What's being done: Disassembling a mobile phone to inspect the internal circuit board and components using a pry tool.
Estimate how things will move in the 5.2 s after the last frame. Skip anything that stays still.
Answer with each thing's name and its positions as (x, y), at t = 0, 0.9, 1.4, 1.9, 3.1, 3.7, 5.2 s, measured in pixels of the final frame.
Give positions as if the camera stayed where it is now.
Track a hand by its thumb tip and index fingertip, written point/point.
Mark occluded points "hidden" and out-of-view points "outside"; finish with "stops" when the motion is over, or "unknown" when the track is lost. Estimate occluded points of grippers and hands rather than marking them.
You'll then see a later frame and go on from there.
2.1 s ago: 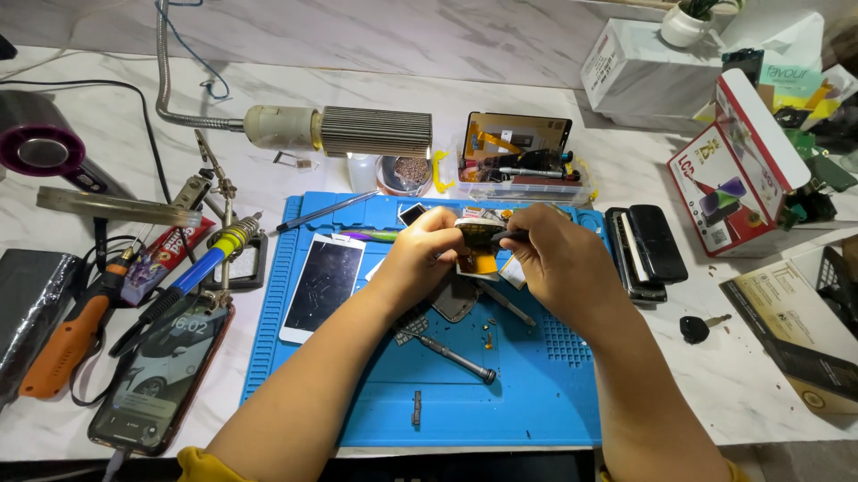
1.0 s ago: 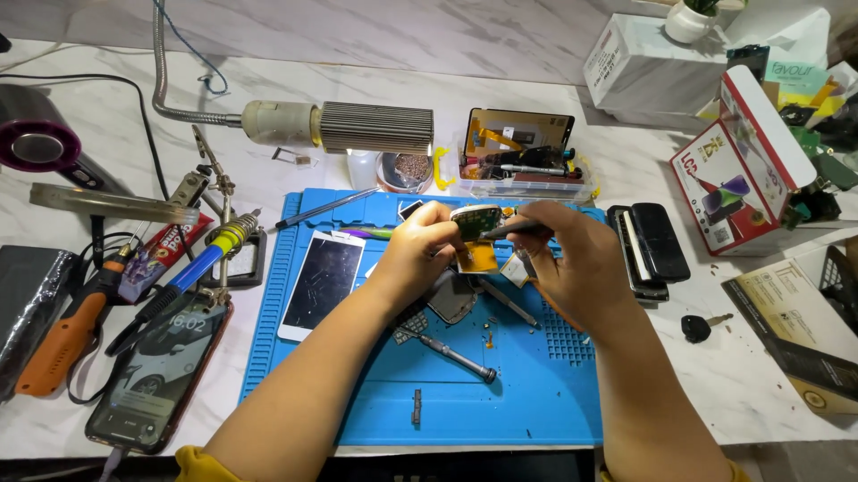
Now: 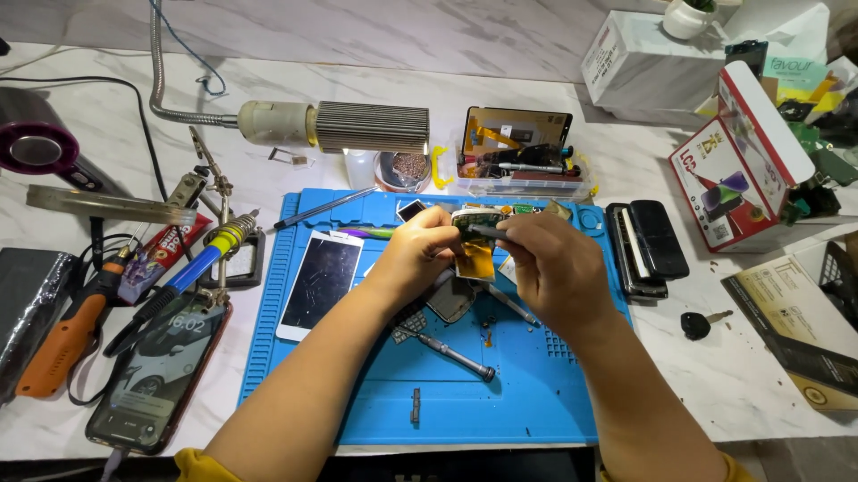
small LCD screen with orange backing: (475, 261) (473, 261) (473, 257) (472, 260) (474, 262) (472, 255) (463, 248)
black-handled pry knife: (493, 233) (485, 235) (493, 229) (480, 236) (496, 225) (507, 220) (502, 217)
right hand: (498, 239)/(499, 229) (502, 234)/(494, 239) (505, 234)/(497, 235) (490, 240)/(477, 234) (481, 237)/(496, 218) (489, 226)/(509, 211) (490, 220)/(504, 213)

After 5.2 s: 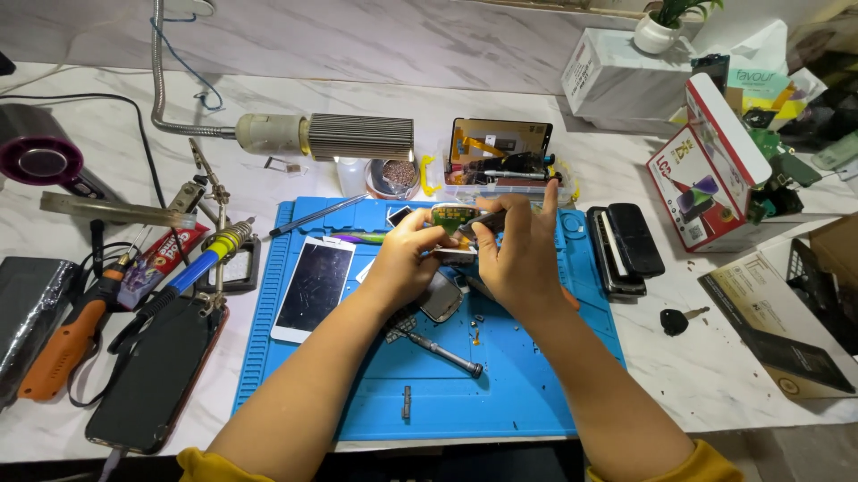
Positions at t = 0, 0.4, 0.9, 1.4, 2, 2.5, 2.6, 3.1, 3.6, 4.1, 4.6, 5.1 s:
keypad phone body with green circuit board: (454, 225) (447, 228) (438, 244) (457, 237) (458, 243) (457, 244) (459, 244) (457, 242) (453, 241) (458, 242) (463, 244) (477, 243)
small LCD screen with orange backing: (453, 250) (434, 231) (435, 237) (437, 243) (445, 249) (448, 251) (444, 251) (444, 250) (438, 248) (442, 247) (441, 247) (434, 235)
black-handled pry knife: (488, 218) (513, 206) (503, 209) (502, 212) (482, 224) (483, 223) (493, 216) (480, 228) (474, 227) (481, 218) (482, 225) (539, 205)
purple and green pen-shaped tool: (358, 237) (358, 237) (358, 237) (358, 237) (358, 237) (358, 237) (358, 237) (358, 237) (359, 227) (362, 223) (365, 225) (356, 261)
left hand: (444, 253)/(451, 249) (442, 238)/(441, 240) (431, 256)/(433, 244) (445, 246)/(445, 230) (452, 258)/(439, 253) (453, 257)/(441, 254) (452, 257)/(440, 253) (452, 255)/(439, 251) (451, 255)/(439, 251) (452, 255)/(441, 252) (451, 252)/(440, 251) (446, 242)/(437, 239)
right hand: (477, 222)/(489, 215) (493, 208)/(521, 192) (497, 211)/(523, 192) (500, 214)/(526, 194) (473, 227)/(485, 210) (476, 225)/(490, 206) (483, 221)/(499, 200) (471, 230)/(481, 213) (470, 227)/(475, 210) (472, 227)/(480, 206) (477, 223)/(489, 205) (534, 207)/(533, 187)

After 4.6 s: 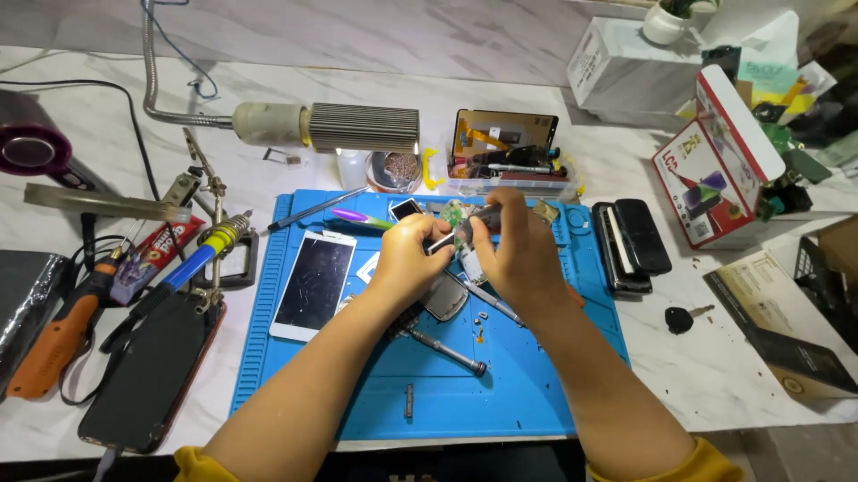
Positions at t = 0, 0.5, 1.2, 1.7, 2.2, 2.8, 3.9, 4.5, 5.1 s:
keypad phone body with green circuit board: (463, 238) (477, 238) (482, 228) (474, 215) (472, 220) (453, 220) (420, 219) (402, 210) (403, 209)
small LCD screen with orange backing: (441, 242) (436, 230) (436, 246) (455, 271) stops
black-handled pry knife: (483, 220) (538, 199) (528, 225) (534, 226) (530, 232) (520, 234) (475, 240) stops
slim silver precision screwdriver: (492, 300) (492, 300) (492, 300) (492, 300) (492, 300) (492, 300) (496, 225) (490, 270) (492, 276)
silver precision screwdriver with dark cap: (448, 351) (448, 351) (448, 351) (448, 351) (448, 351) (448, 351) (448, 351) (448, 351) (453, 291)
purple and green pen-shaped tool: (362, 218) (353, 255) stops
left hand: (450, 246)/(439, 246) (446, 236)/(436, 233) (447, 237)/(443, 224) (455, 228)/(467, 221) (449, 225)/(467, 222) (434, 216)/(438, 215) (402, 196)/(415, 184) (383, 193)/(399, 174) (389, 191)/(400, 164)
right hand: (477, 217)/(491, 198) (537, 201)/(535, 180) (496, 229)/(512, 205) (491, 209)/(517, 194) (487, 221)/(509, 201) (495, 214)/(499, 202) (502, 240)/(498, 233) (495, 284)/(498, 264) (467, 304)/(465, 301)

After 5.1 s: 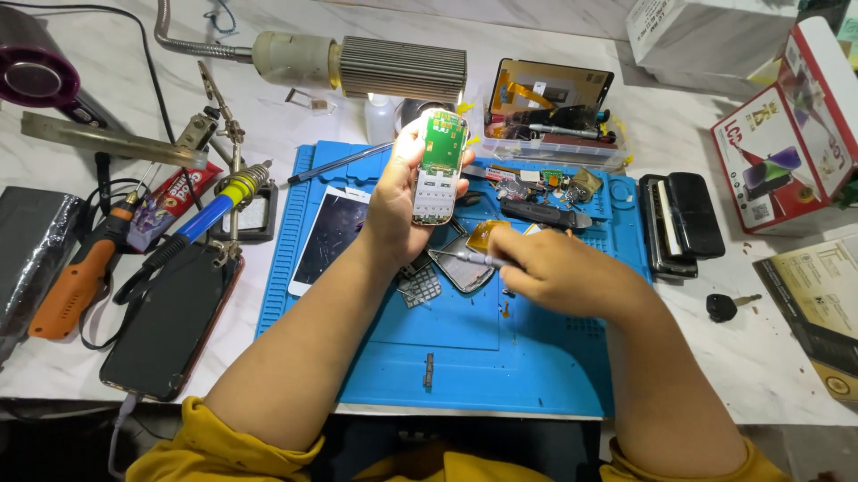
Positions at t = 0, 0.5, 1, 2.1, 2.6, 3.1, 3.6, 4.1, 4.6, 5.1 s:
keypad phone body with green circuit board: (438, 167) (464, 184) (465, 186) (470, 174) (475, 178) (473, 177) (473, 184) (472, 177) stops
silver precision screwdriver with dark cap: (489, 261) (544, 192) (539, 187) (541, 176) (549, 190) (525, 175) (536, 187) (537, 179) (540, 193) (535, 191)
left hand: (425, 146)/(439, 116) (455, 162)/(478, 131) (458, 164)/(483, 130) (474, 173)/(486, 130) (477, 176)/(490, 135) (471, 176)/(482, 146) (474, 170)/(487, 140) (469, 176)/(481, 144) (474, 177)/(484, 149) (477, 173)/(488, 136)
right hand: (503, 276)/(500, 273) (534, 191)/(527, 171) (532, 191)/(525, 171) (541, 179)/(529, 173) (543, 174)/(535, 189) (533, 179)/(532, 193) (538, 176)/(527, 177) (534, 174)/(527, 177) (528, 183)/(535, 187) (540, 169)/(521, 189)

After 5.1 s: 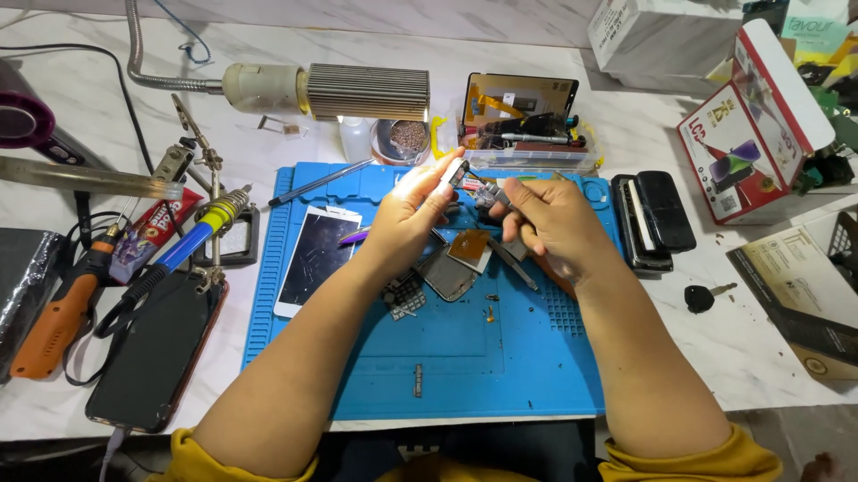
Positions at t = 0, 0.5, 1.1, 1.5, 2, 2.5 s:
keypad phone body with green circuit board: (446, 185) (443, 186) (447, 187) (441, 201) stops
silver precision screwdriver with dark cap: (504, 198) (505, 196) (510, 196) (521, 185) (519, 198) (518, 199)
right hand: (509, 177)/(492, 196) (499, 194)/(506, 189) (508, 185)/(513, 171) (517, 188)/(518, 173) (499, 191)/(495, 180) (500, 191)/(493, 180)

